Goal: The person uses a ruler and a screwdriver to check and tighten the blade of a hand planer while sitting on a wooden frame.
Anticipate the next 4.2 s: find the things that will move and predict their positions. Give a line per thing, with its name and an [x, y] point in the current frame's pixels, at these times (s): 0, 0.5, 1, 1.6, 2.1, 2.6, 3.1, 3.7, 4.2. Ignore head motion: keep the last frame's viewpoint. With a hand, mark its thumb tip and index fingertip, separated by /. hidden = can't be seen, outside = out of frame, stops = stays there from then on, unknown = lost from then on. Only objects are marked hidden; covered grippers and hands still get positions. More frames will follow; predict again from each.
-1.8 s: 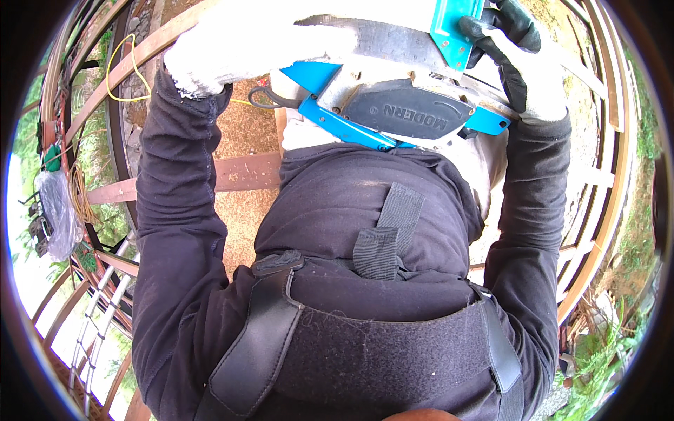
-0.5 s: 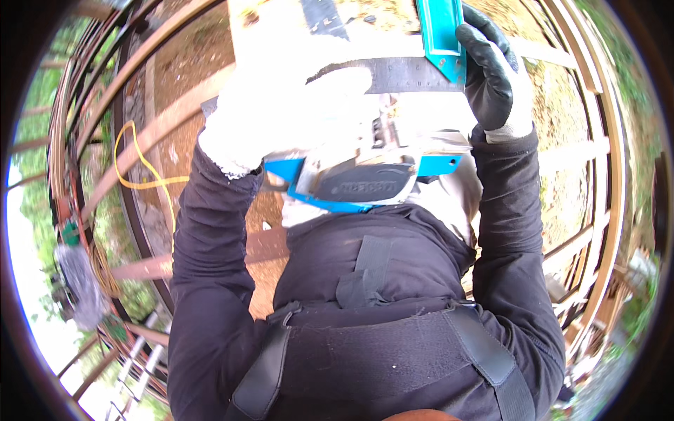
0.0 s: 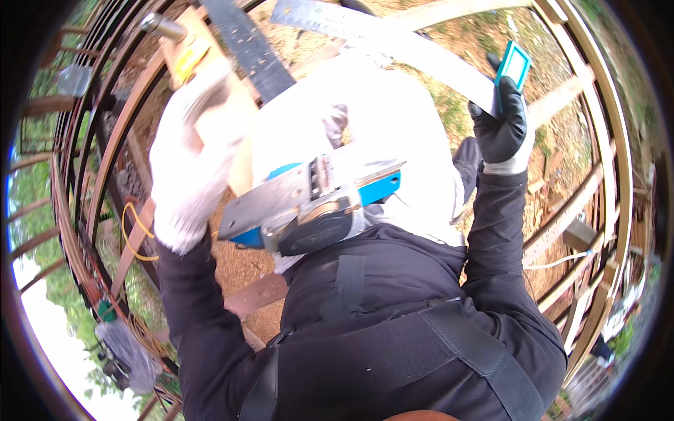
blue and silver electric hand planer: [316, 202] [322, 192] [309, 192] [341, 183] [342, 189] [366, 179] [369, 181] [307, 203] [300, 204]
steel square ruler with turquoise handle: [442, 63] [450, 67] [468, 109] [487, 146] [537, 134] [545, 115] [540, 112] stops
black T-handle socket wrench: hidden hidden [516, 131] [516, 131] [516, 131] [516, 131] [518, 120] [509, 132] [522, 100]
left hand: [244, 119]/[225, 74] [267, 229]/[263, 175] [259, 181]/[259, 159] [285, 243]/[262, 178] [266, 245]/[263, 175] [286, 242]/[273, 172] [277, 238]/[272, 175] [337, 255]/[321, 216] [343, 240]/[328, 209]
right hand: [515, 86]/[495, 63] [512, 102]/[495, 84] [506, 147]/[495, 134] [497, 176]/[495, 167] [532, 157]/[532, 153] [519, 119]/[525, 126] [499, 131]/[511, 136] [512, 148]/[513, 149] [584, 78]/[574, 62]

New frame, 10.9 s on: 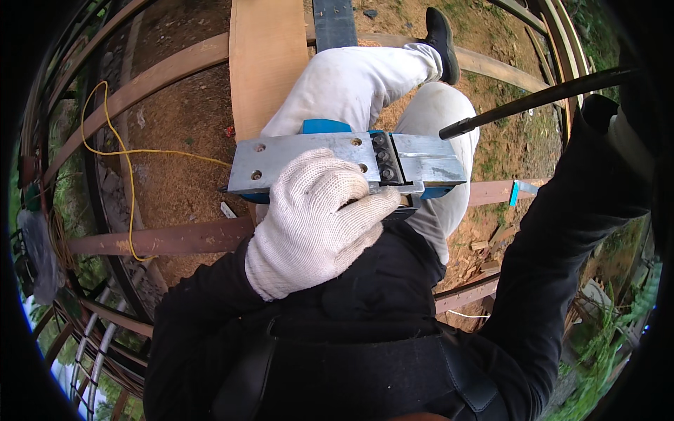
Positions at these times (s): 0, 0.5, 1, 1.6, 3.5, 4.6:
blue and silver electric hand planer: [353, 166] [344, 173] [341, 181] [341, 182] [345, 172] [351, 178]
black T-handle socket wrench: hidden [465, 56] [404, 63] [385, 74] hidden [263, 54]
left hand: [367, 229]/[392, 200] [370, 235]/[394, 213] [374, 238]/[397, 222] stops

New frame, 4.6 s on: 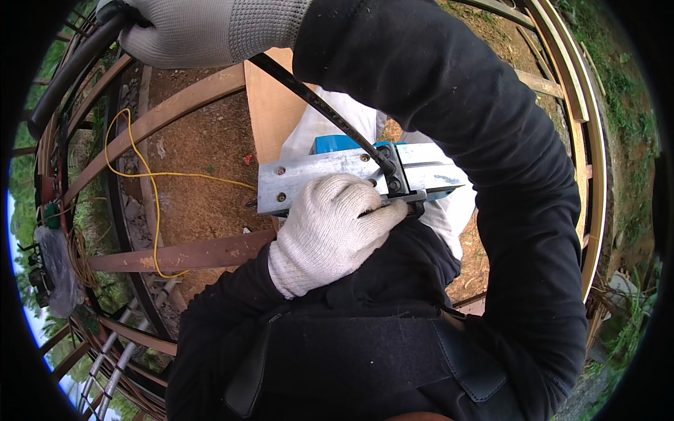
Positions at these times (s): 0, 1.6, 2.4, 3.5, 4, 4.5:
blue and silver electric hand planer: [360, 176] [355, 174] [356, 160] [360, 138] [362, 160] [390, 191]
black T-handle socket wrench: [279, 76] [320, 96] [387, 16] [296, 56] stops
left hand: [378, 227]/[404, 208] [368, 224]/[392, 205] [375, 204]/[385, 173] [377, 184]/[385, 153] [354, 174]/[340, 128] [387, 223]/[385, 155]
right hand: [123, 33]/[129, 13] [180, 12]/[184, 8] [433, 9]/[424, 15] [395, 69]/[390, 63] [430, 141]/[419, 124] [459, 206]/[457, 181]

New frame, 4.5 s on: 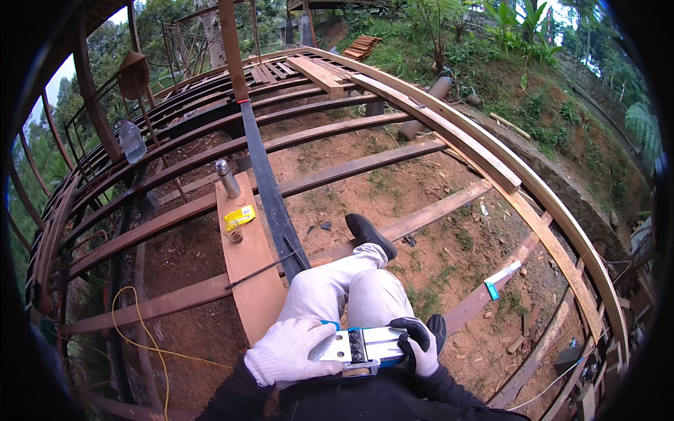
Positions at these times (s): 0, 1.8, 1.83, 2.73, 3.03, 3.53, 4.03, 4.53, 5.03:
blue and silver electric hand planer: [342, 348] [330, 313] [331, 312] [328, 310] [326, 310] [328, 316] [325, 317] stops
left hand: [340, 366]/[330, 327] [352, 347]/[338, 301] [353, 348]/[339, 302] [340, 330]/[330, 303] [342, 332]/[336, 307] [343, 343]/[343, 324] [341, 344]/[341, 325] stops
right hand: [403, 340]/[396, 325] [389, 300]/[381, 291] [391, 300]/[384, 290] [390, 274]/[381, 270] [391, 277]/[383, 272] [403, 290]/[393, 273] [395, 294]/[388, 276] stops

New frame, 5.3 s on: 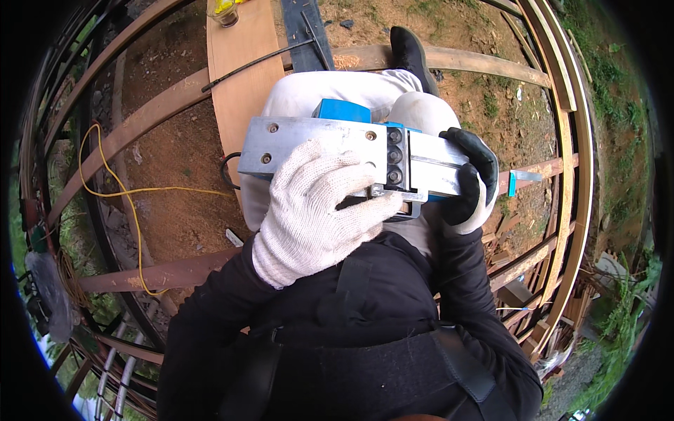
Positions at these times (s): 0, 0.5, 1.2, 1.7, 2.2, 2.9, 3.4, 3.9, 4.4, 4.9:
blue and silver electric hand planer: [356, 156] [366, 156] [371, 148] [381, 150] [344, 149] [306, 164] [294, 166] [365, 146] [404, 136] [421, 142]
left hand: [368, 225]/[395, 204] [373, 222]/[398, 197] [363, 190]/[378, 138] [377, 168]/[379, 113] [244, 92]/[263, 93] [236, 101]/[253, 99] [233, 108]/[247, 105] [236, 142]/[232, 97] [401, 202]/[331, 69] [427, 209]/[420, 78]
right hand: [467, 169]/[460, 136] [466, 162]/[457, 132] [460, 142]/[445, 121] [457, 111]/[439, 101] [474, 108]/[443, 82] [365, 219]/[403, 142] [325, 236]/[396, 144] [476, 121]/[460, 74] [456, 84]/[433, 50] [433, 90]/[407, 56]

